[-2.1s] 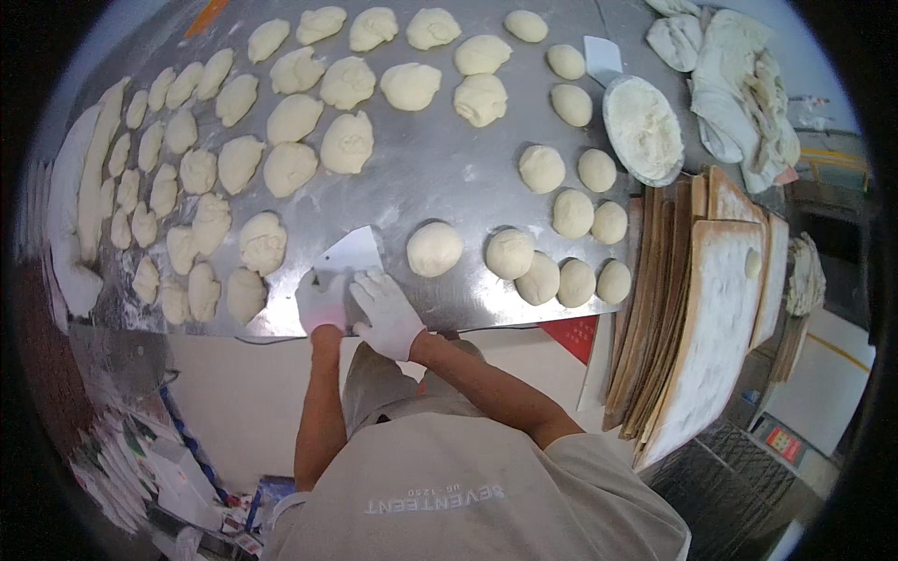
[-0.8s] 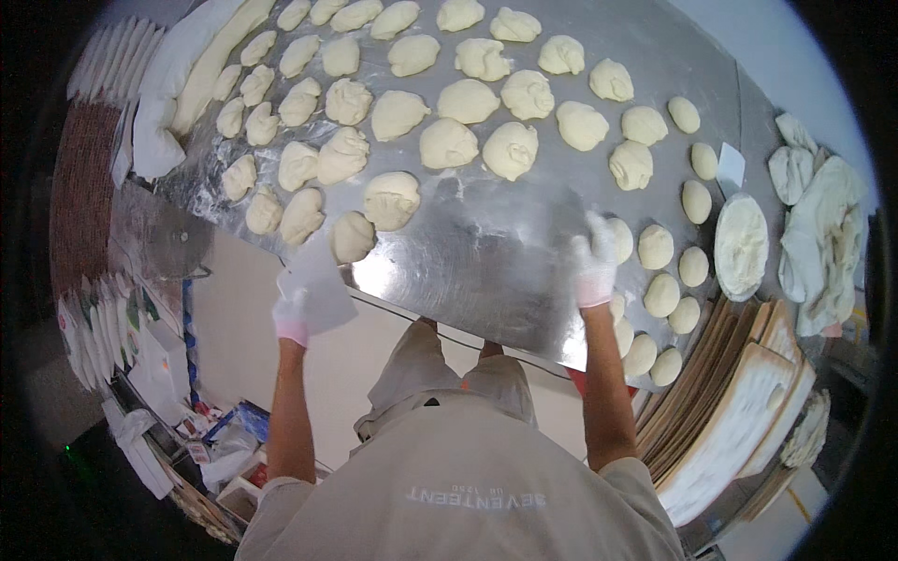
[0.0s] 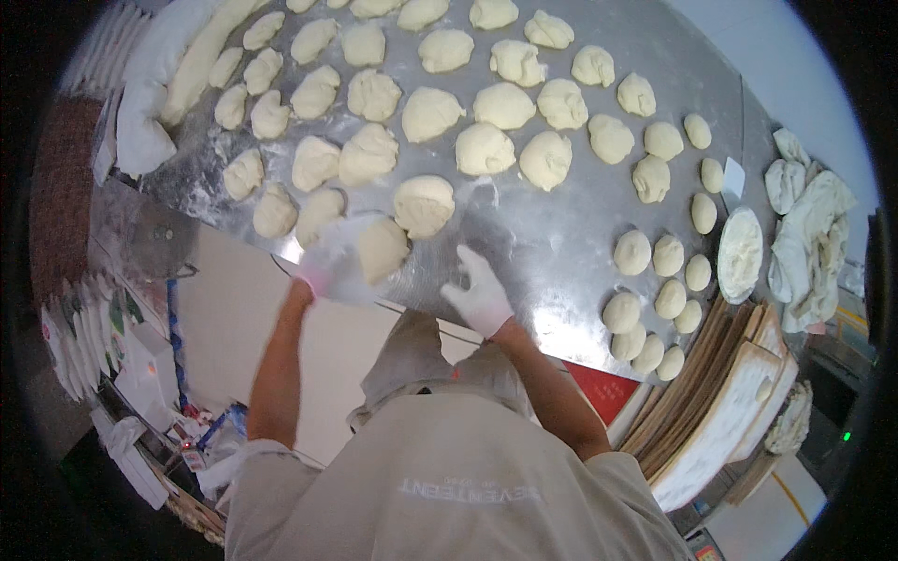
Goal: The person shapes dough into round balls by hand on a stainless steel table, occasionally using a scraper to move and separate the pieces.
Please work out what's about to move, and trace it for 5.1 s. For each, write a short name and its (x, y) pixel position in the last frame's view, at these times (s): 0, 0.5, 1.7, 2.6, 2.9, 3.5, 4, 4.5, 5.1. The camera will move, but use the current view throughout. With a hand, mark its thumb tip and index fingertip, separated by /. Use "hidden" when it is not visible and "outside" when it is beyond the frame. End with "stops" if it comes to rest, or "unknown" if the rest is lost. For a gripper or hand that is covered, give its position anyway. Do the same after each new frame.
large white dough scraper: (345, 259) (387, 282) (376, 275) stops
piece of dough: (382, 248) (578, 258) (505, 251) (510, 273) (514, 268) (527, 283) (536, 299) (538, 303) (549, 318)
left hand: (329, 260)/(317, 256) (359, 273)/(350, 261) (488, 253)/(502, 227) (479, 257)/(487, 248) (502, 257)/(500, 237) (516, 278)/(515, 261) (512, 280)/(515, 267) (522, 288)/(523, 278) (533, 310)/(537, 306)
right hand: (433, 287)/(441, 255) (563, 235)/(559, 226) (491, 238)/(501, 212) (489, 268)/(501, 234) (504, 251)/(522, 224) (511, 273)/(524, 245) (522, 285)/(528, 255) (520, 295)/(534, 271) (534, 306)/(540, 288)

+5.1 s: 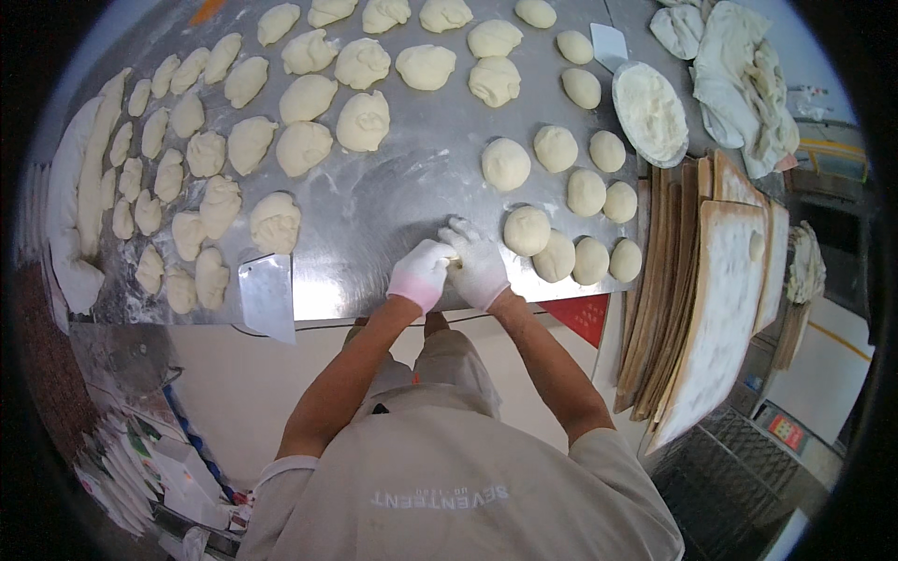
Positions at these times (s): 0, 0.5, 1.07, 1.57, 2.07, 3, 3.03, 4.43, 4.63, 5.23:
large white dough scraper: (267, 295) (270, 297) (341, 309) (397, 255) (243, 289) (263, 255) stops
piece of dough: (449, 262) (440, 252) (440, 252) (430, 235) (487, 272) stops
piece of dough: (275, 223) (275, 223) (275, 223) (275, 223) (275, 223) (331, 218) (328, 226) (351, 215) (365, 226) (385, 235)
left hand: (425, 260)/(430, 255) (253, 298)/(218, 289) (321, 304)/(310, 288) (361, 265)/(357, 255) (205, 284)/(209, 273) (303, 220)/(283, 193) (308, 225)/(290, 198) (332, 219)/(327, 201) (343, 226)/(342, 211) (358, 226)/(357, 216)
right hand: (429, 256)/(425, 235) (388, 312)/(371, 296) (404, 257)/(403, 230) (414, 237)/(423, 206) (432, 271)/(431, 248) (323, 242)/(320, 208) (324, 250)/(320, 214) (340, 214)/(338, 177) (343, 226)/(338, 192) (364, 224)/(361, 191)

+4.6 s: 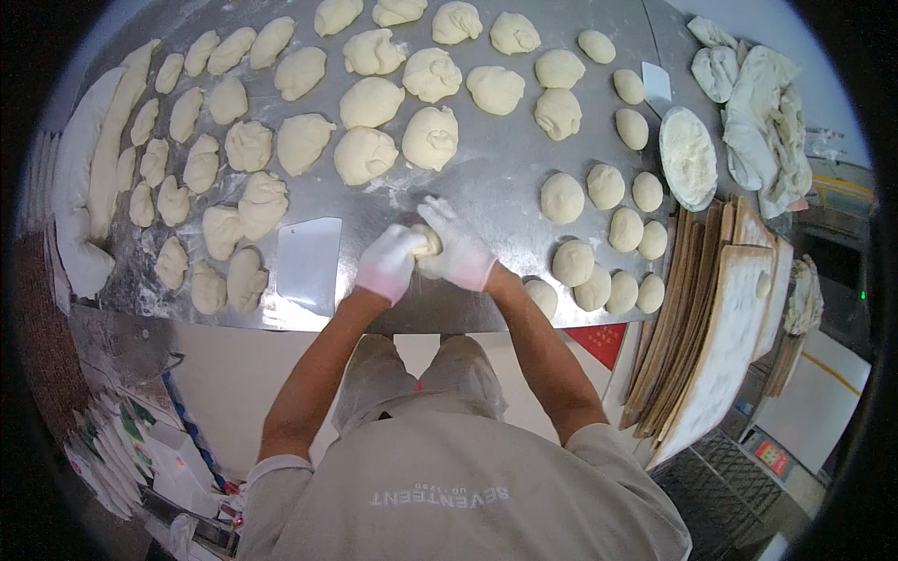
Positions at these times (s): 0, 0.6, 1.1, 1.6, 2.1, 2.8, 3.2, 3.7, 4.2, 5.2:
large white dough scraper: (307, 264) (307, 264) (307, 264) (307, 264) (307, 264) (307, 264) (307, 264) (360, 265) (447, 233) (397, 266)
piece of dough: (424, 245) (440, 255) (446, 253) (465, 262) (467, 255) (485, 259) (495, 260) (463, 257) (480, 255) (512, 171)
left hand: (400, 243)/(398, 227) (412, 243)/(410, 232) (426, 254)/(428, 243) (437, 246)/(433, 235) (448, 251)/(446, 240) (464, 252)/(464, 240) (394, 262)/(380, 240) (336, 275)/(305, 263) (409, 239)/(409, 239) (366, 257)/(366, 256)
right hand: (400, 243)/(396, 207) (420, 243)/(420, 208) (427, 259)/(425, 220) (437, 248)/(437, 215) (450, 263)/(448, 228) (470, 255)/(462, 233) (470, 266)/(464, 248) (357, 321)/(354, 280) (465, 256)/(486, 228) (536, 257)/(540, 232)

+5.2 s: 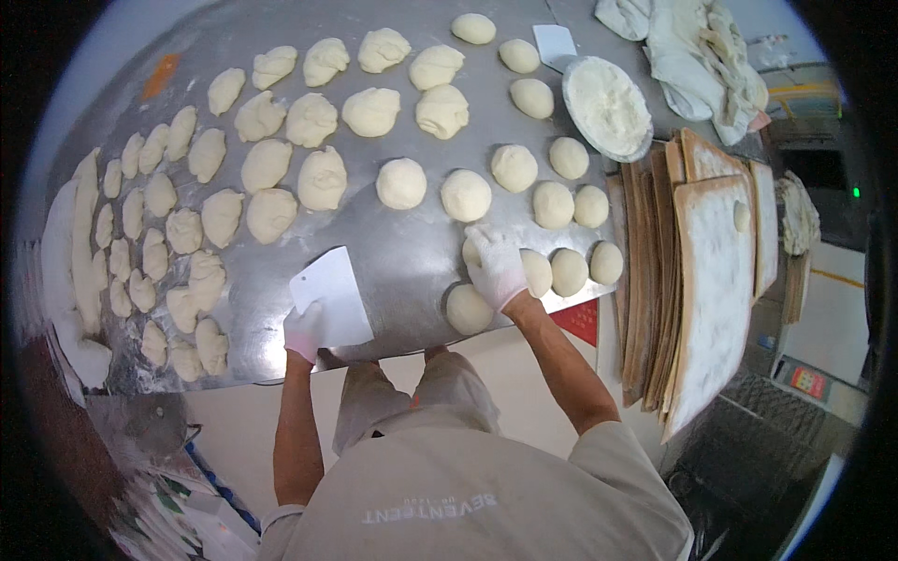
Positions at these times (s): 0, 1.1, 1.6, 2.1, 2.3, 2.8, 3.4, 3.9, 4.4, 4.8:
large white dough scraper: (331, 299) (268, 313) (255, 301) (262, 317) (260, 318) (253, 314) stops
piece of dough: (271, 215) (346, 284) (302, 268) (403, 293) (403, 293) (403, 293) (368, 313) (349, 307) (349, 314) (344, 305)
left hand: (298, 298)/(302, 296) (245, 318)/(251, 315) (251, 291)/(235, 271) (259, 289)/(255, 288) (255, 293)/(251, 293) (253, 289)/(251, 290) (269, 295)/(267, 285) (321, 303)/(320, 290) (321, 310)/(325, 297) (326, 299)/(318, 275)
right hand: (458, 255)/(454, 229) (335, 277)/(329, 262) (290, 278)/(288, 264) (556, 135)/(577, 115) (573, 107)/(590, 97) (526, 126)/(541, 115) (345, 307)/(346, 284) (340, 305)/(344, 273) (335, 300)/(327, 280) (326, 293)/(320, 264)

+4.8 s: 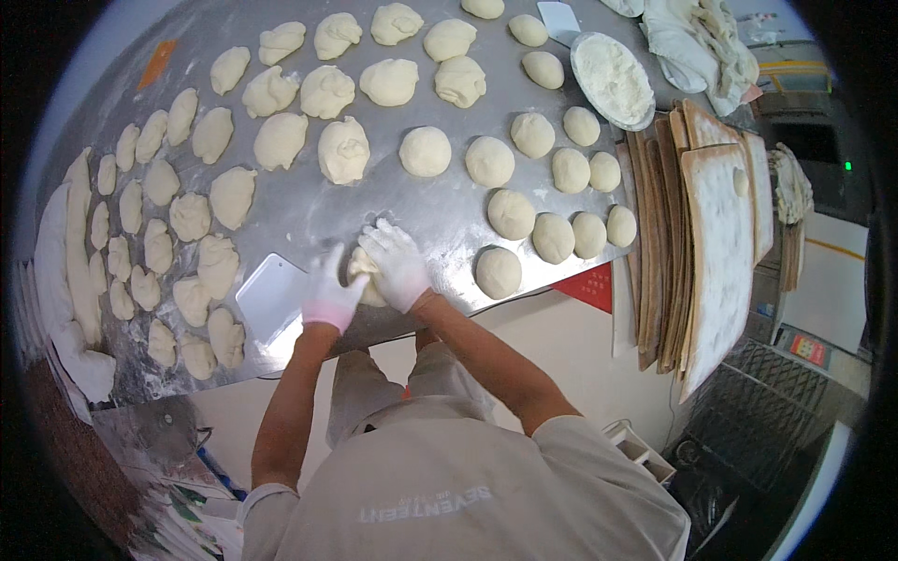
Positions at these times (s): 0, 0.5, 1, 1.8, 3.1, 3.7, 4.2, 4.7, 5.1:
large white dough scraper: (275, 296) (275, 296) (275, 296) (275, 296) (301, 298) (365, 261) (298, 217) (268, 277) (272, 278)
piece of dough: (368, 276) (363, 275) (379, 279) (390, 267) (399, 258) (415, 261) (457, 220) stops
piece of dough: (344, 150) (344, 150) (344, 150) (344, 150) (344, 150) (344, 150) (344, 150) (395, 167) (379, 187)
left hand: (349, 272)/(338, 248) (339, 268)/(339, 257) (361, 287)/(361, 273) (366, 269)/(357, 250) (281, 302)/(249, 295) (348, 252)/(352, 247) (260, 207)/(269, 200) (230, 266)/(234, 262) (230, 273)/(229, 271)
right hand: (346, 267)/(339, 237) (341, 279)/(335, 241) (359, 282)/(347, 254) (363, 273)/(353, 234) (307, 332)/(293, 303) (398, 265)/(410, 232) (365, 181)/(373, 140) (381, 165)/(366, 151) (362, 190)/(342, 167)

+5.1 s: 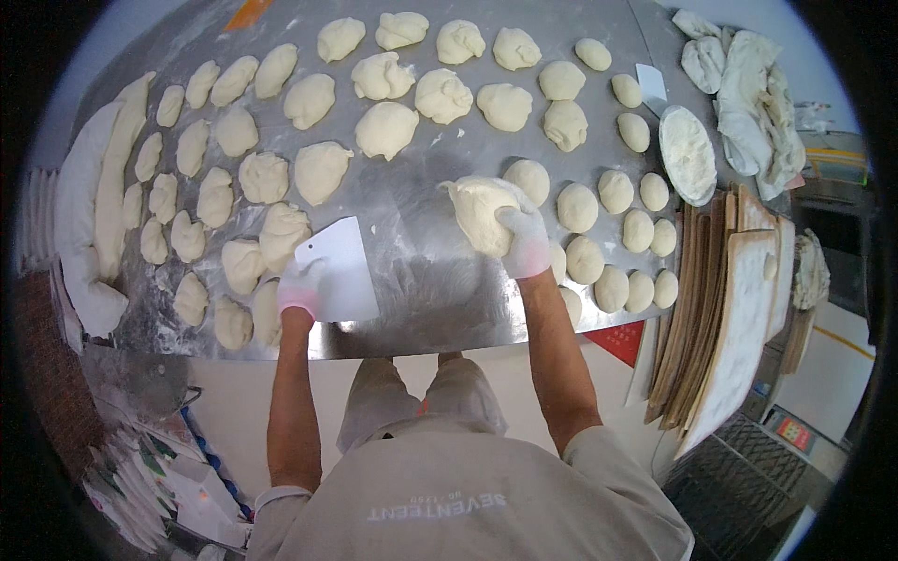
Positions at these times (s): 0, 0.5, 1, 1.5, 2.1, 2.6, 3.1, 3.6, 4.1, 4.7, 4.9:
piece of dough: (484, 215) (417, 293) (420, 293) (421, 286) (433, 288) (452, 299) (452, 299) (423, 278) (442, 281) (459, 291) (454, 281)
left hand: (301, 255)/(295, 252) (389, 281)/(382, 258) (406, 282)/(391, 252) (404, 278)/(401, 262) (411, 295)/(412, 287) (424, 296)/(423, 286) (439, 298)/(432, 283) (389, 268)/(389, 252) (416, 281)/(413, 266) (426, 279)/(425, 268) (431, 281)/(432, 272)
right hand: (475, 215)/(455, 186) (404, 310)/(397, 290) (405, 293)/(408, 256) (405, 281)/(410, 243) (414, 293)/(410, 258) (428, 302)/(421, 265) (432, 300)/(433, 274) (408, 273)/(404, 236) (414, 281)/(412, 247) (435, 286)/(424, 255) (437, 281)/(434, 251)

